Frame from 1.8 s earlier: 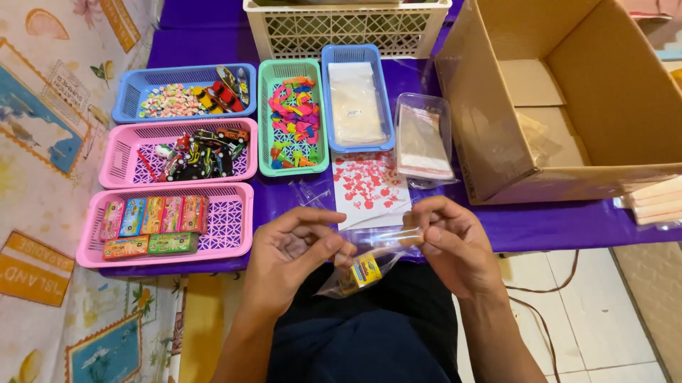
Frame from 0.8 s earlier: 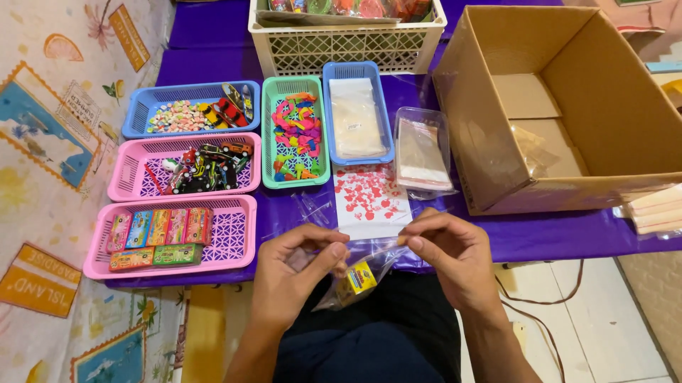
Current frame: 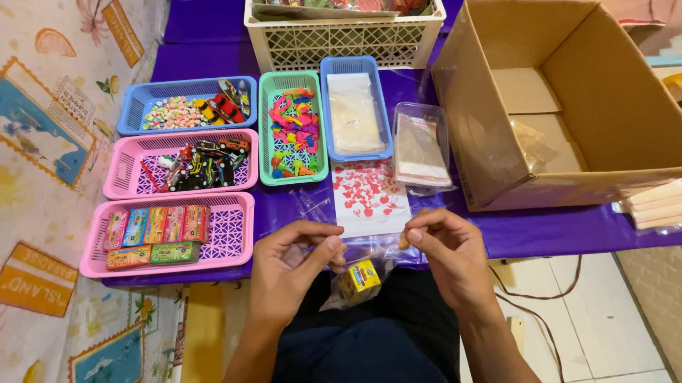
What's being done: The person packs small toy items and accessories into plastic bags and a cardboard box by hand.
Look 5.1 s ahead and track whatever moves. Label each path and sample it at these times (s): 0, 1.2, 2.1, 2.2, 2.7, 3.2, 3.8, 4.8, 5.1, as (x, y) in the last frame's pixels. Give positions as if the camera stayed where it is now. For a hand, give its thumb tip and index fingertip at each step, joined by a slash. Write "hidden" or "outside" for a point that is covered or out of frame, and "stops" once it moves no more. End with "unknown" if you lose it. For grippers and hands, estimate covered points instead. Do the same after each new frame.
clear plastic bag with small yellow box inside: (363, 272) (370, 273) (368, 263) (367, 262) (372, 261) (371, 252) stops
left hand: (336, 242)/(341, 232) (338, 252)/(344, 238) (311, 228)/(336, 237) (316, 226)/(337, 239) (338, 244)/(336, 242) stops

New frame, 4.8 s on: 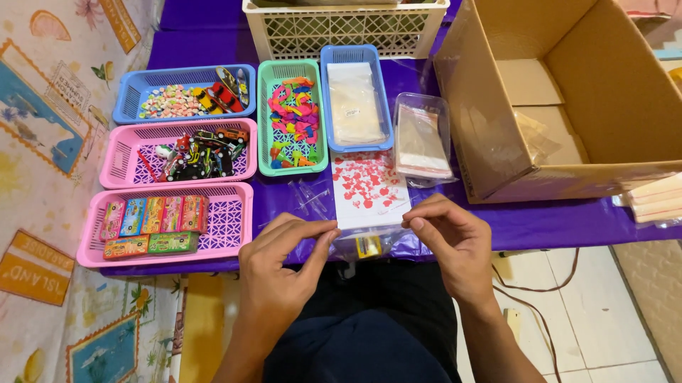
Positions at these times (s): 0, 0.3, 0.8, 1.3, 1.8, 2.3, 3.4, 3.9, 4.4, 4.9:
clear plastic bag with small yellow box inside: (369, 243) (370, 241) (367, 241) (358, 245) (357, 254) (356, 255) (363, 256) (360, 255) (359, 256) (365, 265)
left hand: (334, 231)/(336, 228) (334, 232)/(338, 227) (329, 233)/(331, 236) (348, 236)/(348, 240) (354, 247)/(352, 249) (359, 251)/(353, 244) (344, 245)/(339, 253) (338, 245)/(334, 255) (335, 243)/(331, 248) (333, 243)/(335, 244)
right hand: (411, 220)/(407, 219) (412, 220)/(410, 219) (412, 222)/(408, 221) (398, 239)/(393, 219) (360, 253)/(360, 246) (361, 247)/(363, 249) (386, 248)/(388, 249) (396, 245)/(399, 247) (401, 249)/(402, 245) (412, 241)/(405, 227)

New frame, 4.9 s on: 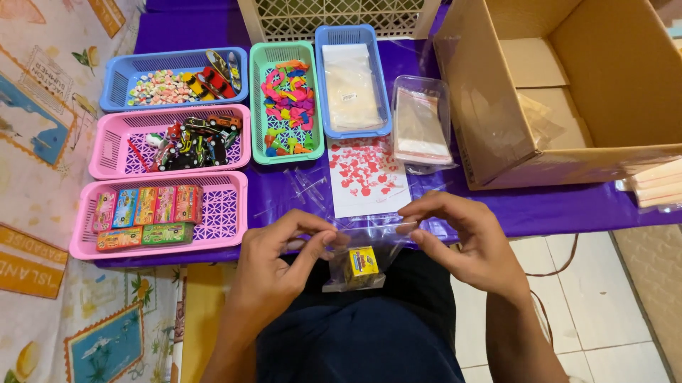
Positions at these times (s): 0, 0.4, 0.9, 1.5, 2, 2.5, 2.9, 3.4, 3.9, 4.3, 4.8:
clear plastic bag with small yellow box inside: (362, 256) (363, 250) (361, 248) (364, 249) (363, 253) (360, 253) (355, 251) (360, 251) (364, 249) (360, 242) (361, 243)
left hand: (330, 234)/(332, 235) (331, 229)/(333, 222) (345, 230)/(348, 229) (345, 229)/(351, 235) (360, 237)/(358, 239) (351, 241)/(347, 248) (343, 238)/(339, 245) (339, 236)/(340, 238) (334, 235)/(339, 235) (320, 226)/(342, 227) (328, 224)/(334, 223)
right hand: (412, 231)/(404, 217) (391, 232)/(392, 231) (390, 225)/(392, 220) (374, 239)/(373, 233) (361, 240)/(365, 239) (379, 238)/(378, 240) (385, 236)/(386, 239) (393, 236)/(395, 241) (402, 235)/(406, 241) (394, 225)/(391, 225) (390, 224)/(387, 222)

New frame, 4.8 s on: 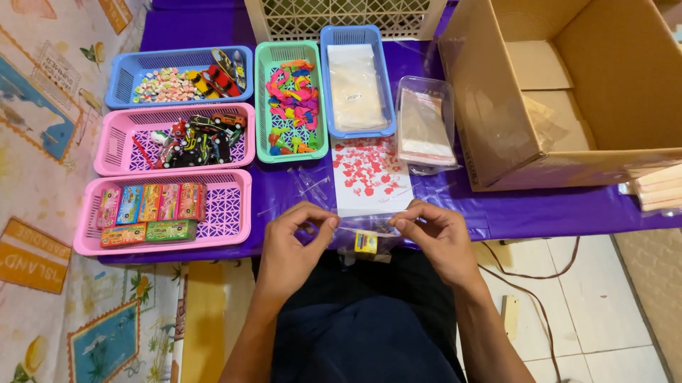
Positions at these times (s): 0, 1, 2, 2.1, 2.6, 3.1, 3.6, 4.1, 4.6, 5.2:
clear plastic bag with small yellow box inside: (365, 240) (364, 242) (361, 244) (360, 245) (353, 244) (347, 241) (364, 241) (369, 238) (362, 256) (366, 243)
left hand: (332, 221)/(338, 220) (365, 224)/(363, 224) (360, 231)/(364, 227) (358, 228)/(361, 228) (347, 228)/(349, 230) (342, 221)/(342, 226) (341, 226)/(341, 224) (327, 213)/(339, 208) (356, 227)/(357, 215) (364, 254)/(359, 232)
right hand: (394, 223)/(391, 220) (362, 227)/(362, 225) (364, 231)/(365, 223) (362, 232)/(364, 226) (380, 233)/(382, 229) (387, 230)/(389, 195) (383, 227)/(384, 226) (395, 223)/(391, 222) (408, 214)/(400, 189) (372, 245)/(369, 225)

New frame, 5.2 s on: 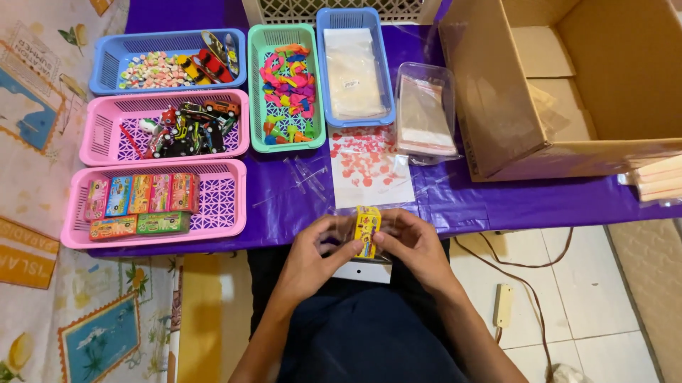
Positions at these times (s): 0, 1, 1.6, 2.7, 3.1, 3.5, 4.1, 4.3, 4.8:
clear plastic bag with small yellow box inside: (364, 234) (368, 221) (362, 227) (362, 208) (373, 191) (498, 107) (629, 59) (608, 67) (561, 84)
left hand: (363, 246)/(357, 222) (341, 228)/(343, 221) (368, 248)/(357, 224) (368, 213)/(363, 197) (385, 186)/(384, 175) (527, 99)/(521, 64) (672, 16)/(654, 29) (644, 28)/(625, 41) (573, 67)/(572, 57)
right hand: (371, 236)/(368, 215) (382, 223)/(381, 202) (364, 240)/(364, 217) (370, 220)/(370, 199) (399, 192)/(402, 168) (534, 117)/(561, 86) (672, 73)/(681, 56) (665, 65)/(654, 60) (613, 71)/(602, 80)

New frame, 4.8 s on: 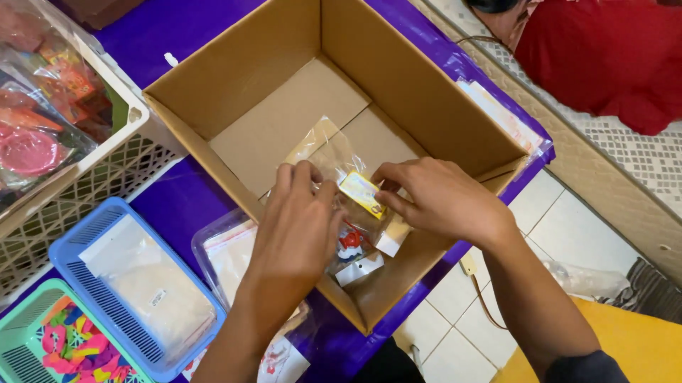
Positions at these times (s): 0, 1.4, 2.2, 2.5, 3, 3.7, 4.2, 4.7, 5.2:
clear plastic bag with small yellow box inside: (352, 191) (352, 157) (341, 188) stops
left hand: (341, 212)/(334, 194) (295, 234)/(296, 217) outside outside outside outside outside (247, 350)/(249, 341) (245, 348)/(245, 343)
right hand: (381, 198)/(380, 195) (384, 185)/(377, 172) outside outside outside outside outside outside (277, 372)/(261, 364)

